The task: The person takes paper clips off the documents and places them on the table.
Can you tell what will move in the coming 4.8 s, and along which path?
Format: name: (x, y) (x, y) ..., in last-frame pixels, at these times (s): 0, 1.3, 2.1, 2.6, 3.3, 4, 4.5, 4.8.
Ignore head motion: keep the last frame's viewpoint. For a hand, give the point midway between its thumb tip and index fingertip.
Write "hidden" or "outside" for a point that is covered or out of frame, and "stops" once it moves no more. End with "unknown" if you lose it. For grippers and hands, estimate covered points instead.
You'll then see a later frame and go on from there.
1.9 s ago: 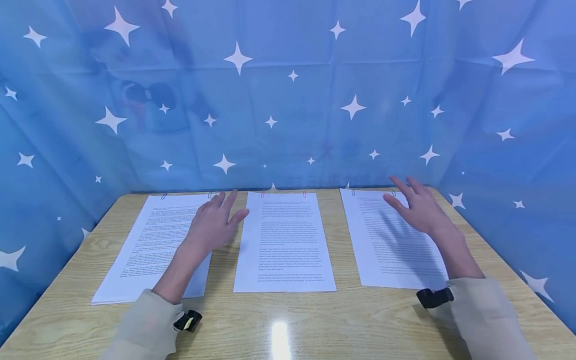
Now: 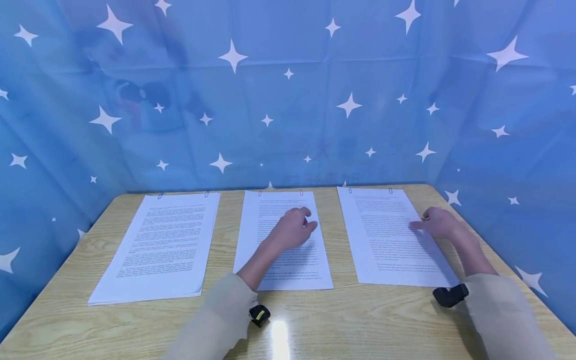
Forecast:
stack of printed white pages: (392, 234) (389, 238) (389, 239) (390, 235) (384, 219) (366, 214) (353, 215) (343, 215)
green paper clip: (350, 190) (350, 190) (348, 190) (345, 193) (341, 162) (321, 155) (309, 152) (302, 150)
green paper clip: (391, 191) (391, 191) (387, 193) (389, 180) (392, 154) (374, 145) (364, 142) (360, 141)
left hand: (321, 219) (349, 236) (354, 240) (354, 237) (346, 219) (331, 212) (317, 214) (308, 215)
right hand: (428, 222) (421, 233) (425, 223) (423, 214) (425, 196) (409, 189) (398, 191) (390, 196)

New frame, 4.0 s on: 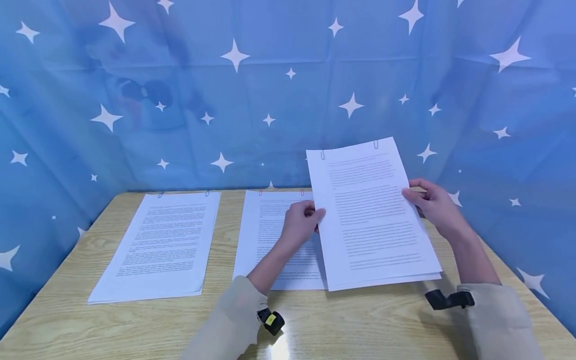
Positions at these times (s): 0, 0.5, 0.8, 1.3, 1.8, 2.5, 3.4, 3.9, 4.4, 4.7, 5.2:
stack of printed white pages: (368, 214) (356, 215) (346, 215) (333, 217) (315, 223) (307, 229) (305, 234) (304, 241) (303, 245) stops
green paper clip: (323, 155) (311, 151) (305, 149) (295, 147) (280, 152) (273, 158) (266, 164) (260, 173) (258, 178) (257, 181) (256, 184)
green paper clip: (376, 145) (366, 142) (363, 141) (355, 144) (343, 149) (340, 155) (337, 159) (331, 163) (329, 166) stops
left hand: (332, 212) (318, 214) (310, 214) (296, 215) (277, 222) (269, 228) (262, 189) (260, 171) (266, 173) stops
right hand: (410, 189) (400, 192) (392, 196) (379, 200) (363, 207) (352, 207) (348, 208) (345, 212) stops

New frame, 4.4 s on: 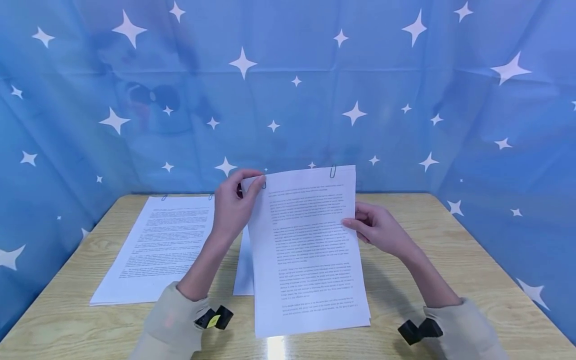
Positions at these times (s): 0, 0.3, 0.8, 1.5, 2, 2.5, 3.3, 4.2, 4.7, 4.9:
green paper clip: (264, 182) (262, 185) (261, 187) (242, 172) (240, 180) (237, 201) (228, 226) (222, 255) (216, 265) (215, 269)
left hand: (271, 177) (271, 178) (269, 179) (248, 167) (249, 174) (244, 196) (234, 224) (230, 253) (224, 263) (223, 265)

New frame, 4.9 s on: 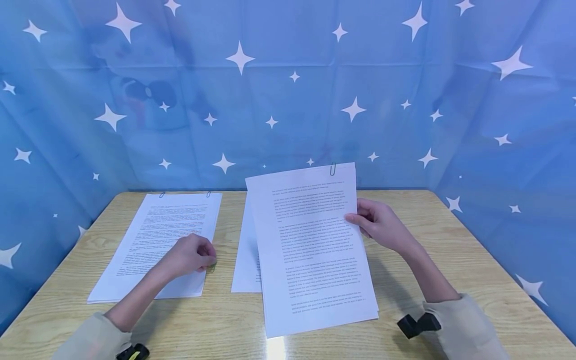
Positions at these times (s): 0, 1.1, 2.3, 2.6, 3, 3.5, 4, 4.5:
stack of printed white pages: (311, 248) (311, 248) (306, 250) (304, 251) (302, 254) (298, 256) (296, 258) (294, 261)
green paper clip: (333, 170) (334, 170) (329, 173) (327, 174) (324, 175) (320, 178) (316, 181) (312, 184)
left hand: (221, 263) (225, 250) (257, 212) (266, 203) (279, 191) (295, 181) (307, 173) (317, 177)
right hand: (351, 215) (351, 216) (346, 218) (344, 220) (343, 220) (339, 222) (337, 223) (334, 224)

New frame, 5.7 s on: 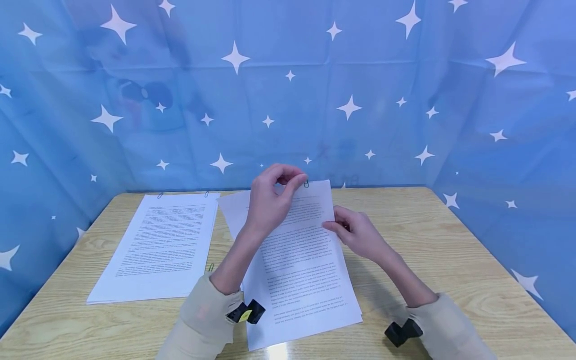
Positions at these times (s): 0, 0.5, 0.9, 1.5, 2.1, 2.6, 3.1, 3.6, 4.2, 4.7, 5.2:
stack of printed white pages: (290, 262) (291, 259) (292, 259) (292, 256) (293, 255) (294, 253) (294, 253) (293, 253) (294, 253) (295, 251) (296, 249)
green paper clip: (306, 183) (304, 179) (291, 181) (269, 193) (253, 213) (241, 231) (229, 247) (223, 258) (223, 267) stops
left hand: (313, 178) (310, 174) (298, 175) (277, 188) (262, 208) (249, 225) (238, 243) (232, 254) (230, 263) (231, 254) (237, 231)

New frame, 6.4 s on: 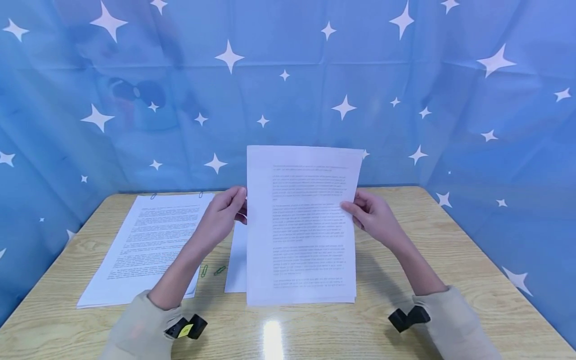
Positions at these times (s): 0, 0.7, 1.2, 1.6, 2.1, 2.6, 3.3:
stack of printed white pages: (301, 225) (308, 222) (303, 215) (306, 202) (330, 191) (348, 194) (365, 208)
left hand: (255, 200) (264, 224) (261, 218) (266, 208) (295, 208) (313, 211) (333, 215)
right hand: (347, 202) (356, 199) (356, 202) (359, 205) (380, 192) (397, 192) (410, 201)

